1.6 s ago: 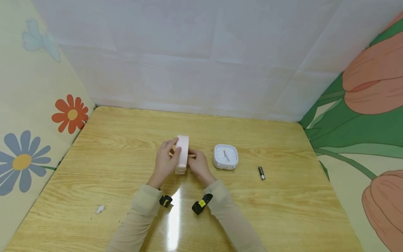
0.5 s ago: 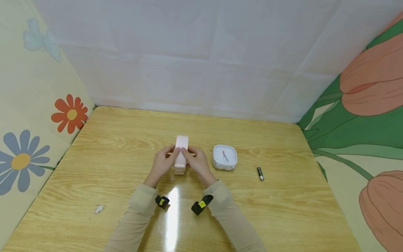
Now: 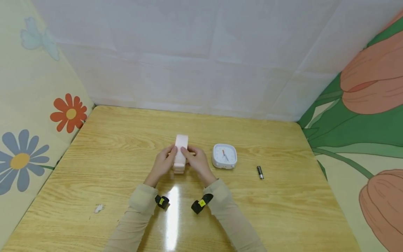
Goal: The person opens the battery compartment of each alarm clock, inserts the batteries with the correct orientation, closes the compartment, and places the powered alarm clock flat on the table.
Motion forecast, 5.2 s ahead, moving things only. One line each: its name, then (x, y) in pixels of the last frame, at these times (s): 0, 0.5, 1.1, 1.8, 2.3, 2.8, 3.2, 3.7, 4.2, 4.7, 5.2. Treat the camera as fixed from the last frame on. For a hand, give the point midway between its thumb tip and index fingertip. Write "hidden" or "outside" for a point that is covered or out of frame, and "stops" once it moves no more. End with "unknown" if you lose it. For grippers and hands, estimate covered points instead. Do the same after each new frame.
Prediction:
right hand: (183, 148) (183, 148) (187, 148) (189, 149) (190, 149) (191, 149) (191, 150) (192, 151) (191, 151) (193, 151) (195, 152)

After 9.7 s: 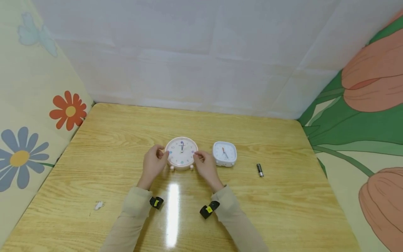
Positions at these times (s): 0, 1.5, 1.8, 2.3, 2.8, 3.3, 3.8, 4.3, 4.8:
left hand: (166, 151) (198, 162) (209, 164) (213, 156) (214, 150) (219, 150) (220, 153) stops
right hand: (195, 155) (230, 165) (234, 165) (237, 162) (240, 155) (238, 154) (237, 155) (237, 153) (236, 151)

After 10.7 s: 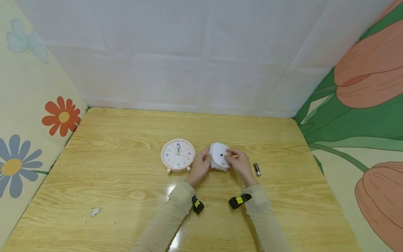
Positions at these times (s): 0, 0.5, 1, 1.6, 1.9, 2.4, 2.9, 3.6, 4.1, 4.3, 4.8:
right hand: (228, 154) (227, 154) (227, 155) (225, 158) (223, 163) (221, 164) (221, 165) (222, 164) (224, 163) (224, 163) (227, 161)

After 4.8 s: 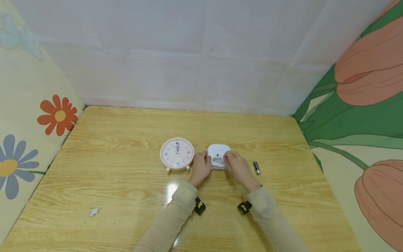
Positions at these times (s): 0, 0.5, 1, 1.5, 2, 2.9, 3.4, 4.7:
white battery cover: (219, 160) (224, 158) (233, 155) (240, 153) (240, 155) (239, 157) (239, 157) (241, 159)
right hand: (227, 160) (232, 158) (238, 156) (245, 156) (245, 158) (244, 161) (243, 162) (255, 162)

